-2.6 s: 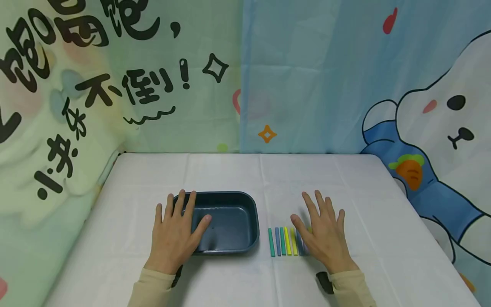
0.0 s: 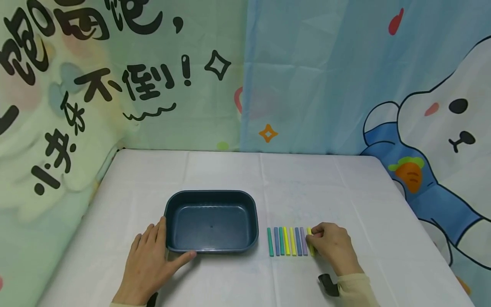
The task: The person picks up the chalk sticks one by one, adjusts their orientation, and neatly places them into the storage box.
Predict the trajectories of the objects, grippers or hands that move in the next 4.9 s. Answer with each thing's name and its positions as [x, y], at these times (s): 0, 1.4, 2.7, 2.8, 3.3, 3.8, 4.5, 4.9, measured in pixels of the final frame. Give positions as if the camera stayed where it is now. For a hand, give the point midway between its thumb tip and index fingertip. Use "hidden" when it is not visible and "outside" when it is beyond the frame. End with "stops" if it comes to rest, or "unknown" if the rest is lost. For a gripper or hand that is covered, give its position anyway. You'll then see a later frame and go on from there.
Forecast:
yellow chalk stick: [311, 241] [273, 215] [204, 214] [200, 215] [194, 218] [192, 222] stops
right hand: [323, 231] [287, 204] [224, 203] [220, 205] [214, 209] [211, 213] stops

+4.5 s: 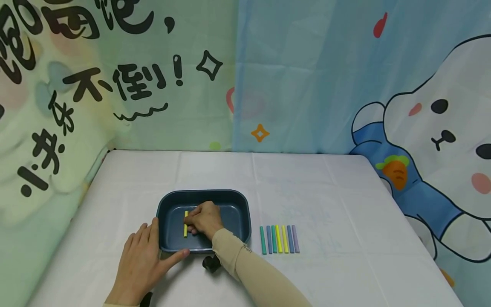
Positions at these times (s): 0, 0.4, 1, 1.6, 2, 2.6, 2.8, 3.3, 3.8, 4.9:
right hand: [205, 216] [205, 216] [207, 216] [212, 215] [221, 210] [244, 206] [253, 205] [275, 203] [297, 209] [309, 228]

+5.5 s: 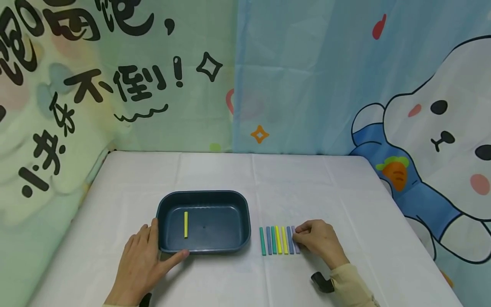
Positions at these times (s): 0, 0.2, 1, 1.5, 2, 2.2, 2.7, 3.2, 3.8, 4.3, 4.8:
purple chalk stick: [295, 240] [296, 236] [268, 215] [235, 209] [214, 210] [205, 210] [199, 212] [195, 214] [191, 218] [191, 221] [190, 222]
right hand: [307, 230] [308, 227] [283, 206] [253, 200] [232, 202] [225, 202] [220, 204] [215, 206] [211, 210] stops

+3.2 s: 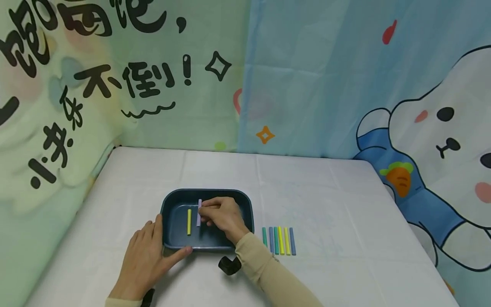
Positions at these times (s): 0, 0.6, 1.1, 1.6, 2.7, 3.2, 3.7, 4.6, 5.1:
right hand: [219, 205] [215, 209] [214, 211] [214, 213] [217, 209] [231, 204] [248, 203] [296, 207] [307, 220]

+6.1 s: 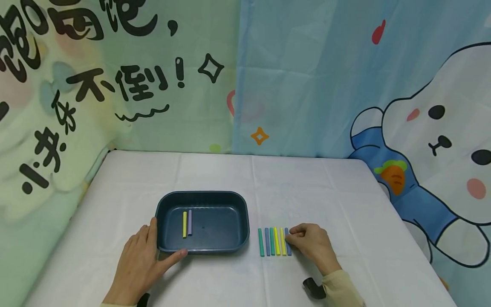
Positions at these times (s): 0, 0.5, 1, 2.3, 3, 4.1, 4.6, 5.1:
blue chalk stick: [288, 241] [287, 241] [288, 237] [228, 212] [209, 213] [196, 221] stops
right hand: [302, 231] [301, 230] [300, 225] [246, 202] [228, 204] [216, 210] [214, 213] [213, 215]

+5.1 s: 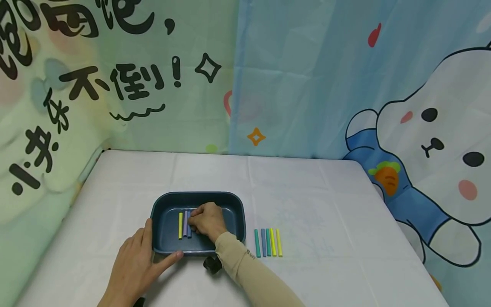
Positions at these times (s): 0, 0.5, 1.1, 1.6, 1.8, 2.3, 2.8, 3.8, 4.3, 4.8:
yellow chalk stick: [279, 242] [279, 242] [279, 242] [279, 242] [279, 242] [279, 242] [279, 242] [280, 242] [267, 227] [253, 224]
right hand: [210, 215] [209, 215] [223, 208] [257, 205] [268, 207] [285, 215] [293, 225] [293, 228] [282, 213] [268, 209]

